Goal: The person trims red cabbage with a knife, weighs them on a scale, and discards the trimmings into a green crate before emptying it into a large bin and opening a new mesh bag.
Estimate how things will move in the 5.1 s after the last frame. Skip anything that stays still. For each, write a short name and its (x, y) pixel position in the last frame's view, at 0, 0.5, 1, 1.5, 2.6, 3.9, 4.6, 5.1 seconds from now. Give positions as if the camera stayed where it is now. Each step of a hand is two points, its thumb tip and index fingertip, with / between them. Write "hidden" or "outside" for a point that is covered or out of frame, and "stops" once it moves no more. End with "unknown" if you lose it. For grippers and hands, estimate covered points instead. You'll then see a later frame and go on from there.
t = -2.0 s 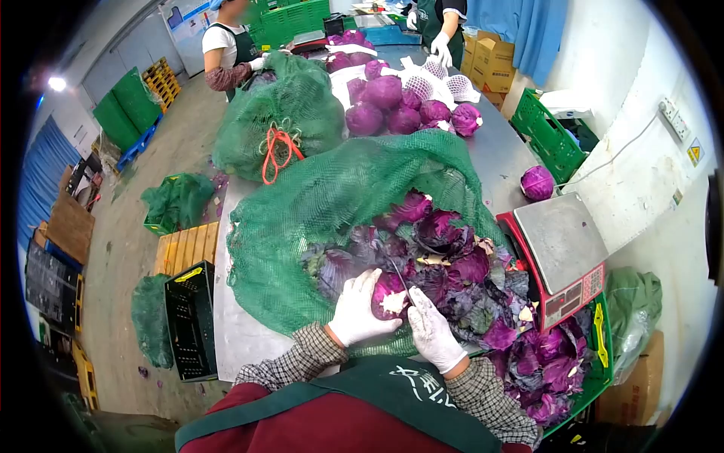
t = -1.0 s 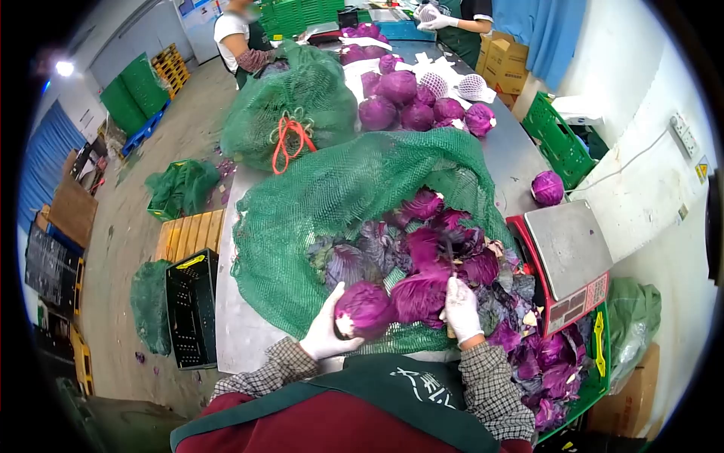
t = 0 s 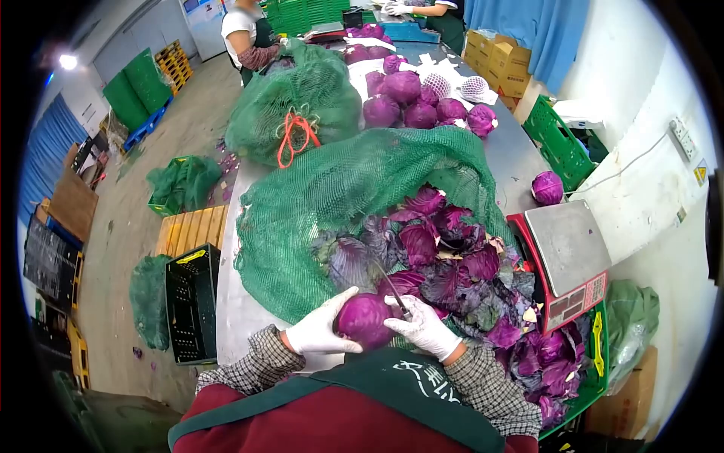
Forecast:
red cabbage: (365, 322) (356, 308) (375, 304) (383, 296) (388, 306) (355, 272) (338, 255) (357, 274)
curved knife: (397, 297) (438, 268) (395, 286) (401, 276) (420, 264) (468, 275) (479, 233) (406, 247)
left hand: (360, 352)/(355, 292) (347, 341)/(357, 261) (348, 292)/(391, 302) (396, 322)/(365, 268) (392, 332)/(365, 279) (366, 308)/(333, 234) (295, 250)/(351, 232) (328, 268)/(370, 244)
right hand: (386, 322)/(388, 296) (426, 294)/(426, 277) (391, 318)/(401, 287) (404, 304)/(408, 281) (423, 270)/(422, 283) (444, 282)/(448, 263) (464, 256)/(472, 240) (393, 292)/(399, 263)

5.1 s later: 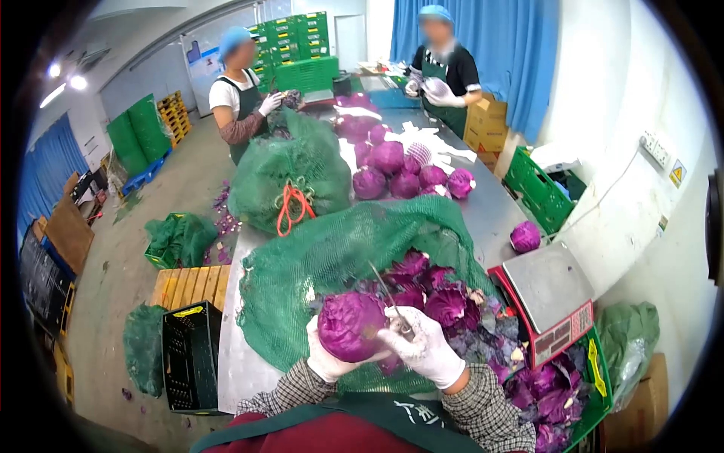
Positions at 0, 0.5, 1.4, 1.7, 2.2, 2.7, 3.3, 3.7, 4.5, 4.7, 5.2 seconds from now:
red cabbage: (352, 326) (364, 341) (383, 339) (383, 337) (355, 318) (375, 340) (379, 338) (383, 334) (382, 343) (382, 344) (361, 318)
curved knife: (391, 302) (401, 311) (414, 303) (416, 300) (427, 304) (394, 314) (417, 304) (432, 310) (419, 327) (397, 337) (438, 316)
left hand: (328, 321)/(362, 302) (374, 357)/(380, 319) (352, 320)/(385, 316) (362, 323)/(387, 312) (328, 302)/(371, 302) (364, 319)/(403, 329) (360, 310)/(402, 323) (360, 316)/(406, 318) (361, 320)/(404, 329) (361, 319)/(401, 331) (330, 306)/(366, 301)
right hand: (382, 339)/(386, 316) (404, 343)/(405, 322) (403, 335)/(407, 312) (406, 327)/(412, 313) (418, 338)/(426, 318) (411, 337)/(409, 328) (416, 336)/(413, 328) (421, 338)/(419, 331) (412, 348)/(413, 335) (405, 363)/(408, 349) (414, 355)/(419, 355)

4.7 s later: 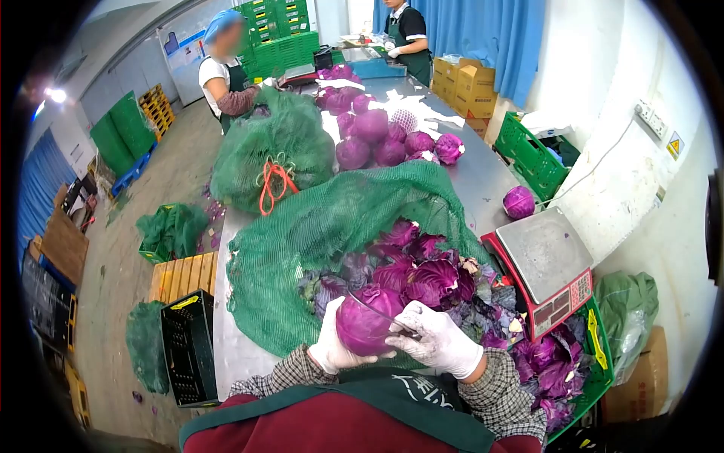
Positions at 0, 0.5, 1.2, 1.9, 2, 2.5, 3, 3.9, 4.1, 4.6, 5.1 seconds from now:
red cabbage: (370, 322) (347, 295) (358, 295) (363, 314) (364, 315) (375, 324) (372, 324) (390, 317) (391, 316) (383, 334) (385, 333)
curved knife: (382, 314) (426, 290) (398, 297) (408, 308) (405, 309) (377, 292) (432, 297) (400, 320) (400, 312) (397, 305) (391, 315)
left hand: (347, 296)/(389, 306) (313, 283)/(352, 276) (341, 308)/(336, 271) (375, 346)/(341, 290) (373, 344)/(341, 294) (384, 347)/(367, 306) (380, 344)/(358, 291) (401, 337)/(375, 294) (401, 330)/(372, 300) (390, 359)/(361, 308) (395, 356)/(367, 310)
right hand: (393, 342)/(395, 327) (402, 333)/(408, 333) (380, 336)/(386, 332) (388, 327)/(393, 306) (388, 325)/(391, 309) (384, 310)/(386, 301) (415, 316)/(418, 304) (419, 342)/(420, 338) (418, 325)/(420, 323) (406, 333)/(408, 319) (401, 338)/(408, 316)

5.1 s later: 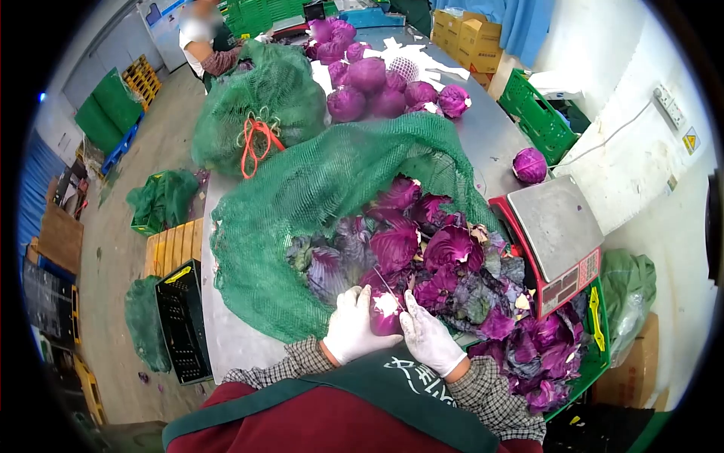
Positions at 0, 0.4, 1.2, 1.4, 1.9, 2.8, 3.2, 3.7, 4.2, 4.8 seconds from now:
red cabbage: (385, 313) (392, 306) (320, 303) (358, 301) (358, 285) (417, 313) (411, 316) (427, 325) (439, 344) (570, 221)
curved knife: (391, 291) (394, 274) (437, 274) (421, 322) (413, 299) (480, 290) (474, 302) (477, 307) (536, 306) (565, 382)
left hand: (396, 338)/(364, 286) (404, 327)/(372, 280) (305, 338)/(300, 266) (349, 343)/(334, 261) (351, 303)/(338, 251) (386, 275)/(424, 280) (385, 274)/(438, 289) (404, 317)/(444, 287) (420, 317)/(470, 329) (571, 247)/(568, 190)
right hand: (403, 319)/(410, 292) (405, 293)/(405, 285) (433, 293)/(449, 268) (394, 345)/(414, 292) (410, 339)/(416, 332) (449, 329)/(465, 304) (459, 347)/(474, 327) (466, 351)/(477, 337) (523, 333)/(529, 328) (543, 395)/(549, 389)

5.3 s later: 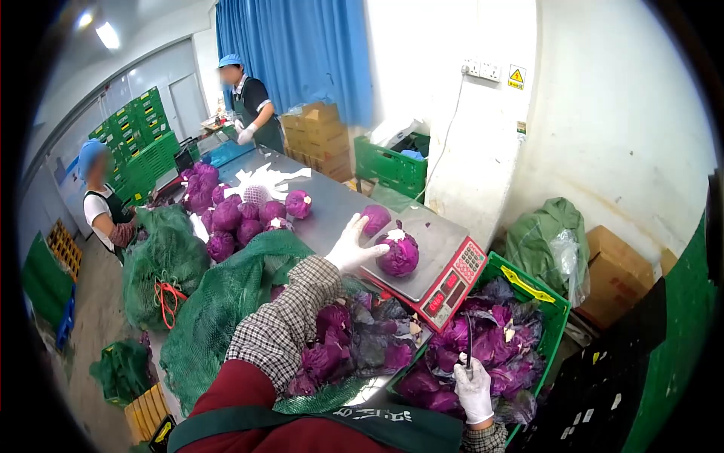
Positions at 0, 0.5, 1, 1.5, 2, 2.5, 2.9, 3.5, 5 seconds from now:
red cabbage: (397, 254) (397, 254) (406, 258) (354, 325) (329, 349) (309, 355) (317, 356) (340, 350) (331, 357)
curved knife: (469, 344) (472, 347) (466, 336) (381, 329) (380, 328) (355, 341) (362, 343) (344, 343) (354, 339)
left hand: (385, 250)/(364, 217) (387, 245)/(365, 218) (413, 276)/(392, 237) (362, 345)/(341, 301) (283, 378)/(297, 330) (272, 350)/(305, 334) (290, 362)/(306, 333) (351, 365)/(319, 322) (339, 369)/(318, 345)
right hand: (456, 368)/(460, 361) (459, 370)/(463, 364) (452, 358)/(455, 351) (369, 359)/(373, 351) (349, 366)/(353, 336) (350, 356)/(342, 353) (349, 362)/(349, 346) (351, 363)/(359, 343) (362, 353)/(364, 344)

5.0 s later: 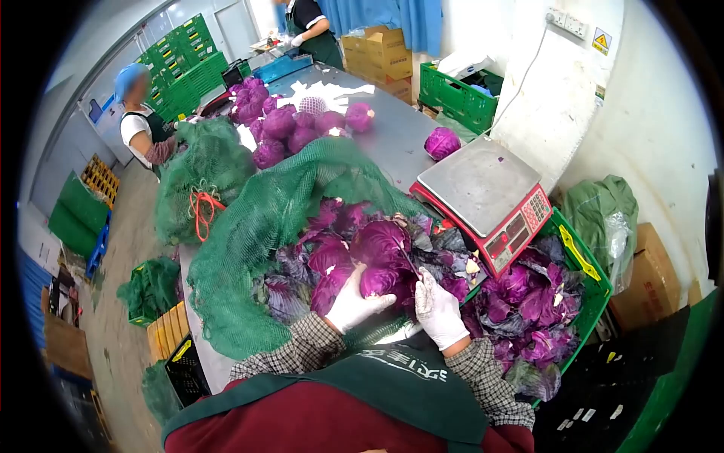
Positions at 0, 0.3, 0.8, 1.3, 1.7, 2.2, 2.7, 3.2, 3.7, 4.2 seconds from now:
red cabbage: (379, 284) (338, 276) (412, 227) (402, 158) (409, 157) (406, 166) stops
curved knife: (413, 267) (504, 269) (532, 310) (487, 294) (476, 292) (460, 289) (442, 285) (435, 292) (423, 300) (425, 296)
open green mesh bag: (269, 220) (269, 220) (269, 220) (269, 220) (269, 220) (255, 211) (278, 212) (266, 227) (251, 230) (258, 234)
dark untrimmed red cabbage: hidden hidden hidden hidden hidden (229, 230) (229, 230) (250, 257) (240, 262) (229, 283)
left hand: (389, 299)/(368, 268) (311, 263)/(360, 259) (400, 207)/(418, 212) (407, 141)/(403, 146) (415, 156)/(398, 139) (214, 215)/(186, 203) (253, 214)/(236, 218) (269, 265)/(247, 240) (266, 264)/(222, 255) (206, 275)/(225, 265)
right hand: (419, 285)/(422, 274) (499, 288)/(486, 302) (517, 330)/(525, 319) (475, 316)/(480, 304) (458, 305)/(461, 296) (443, 317)/(433, 300) (427, 322)/(418, 313) (428, 327)/(413, 328) (418, 329)/(404, 335) (420, 320)/(414, 309)

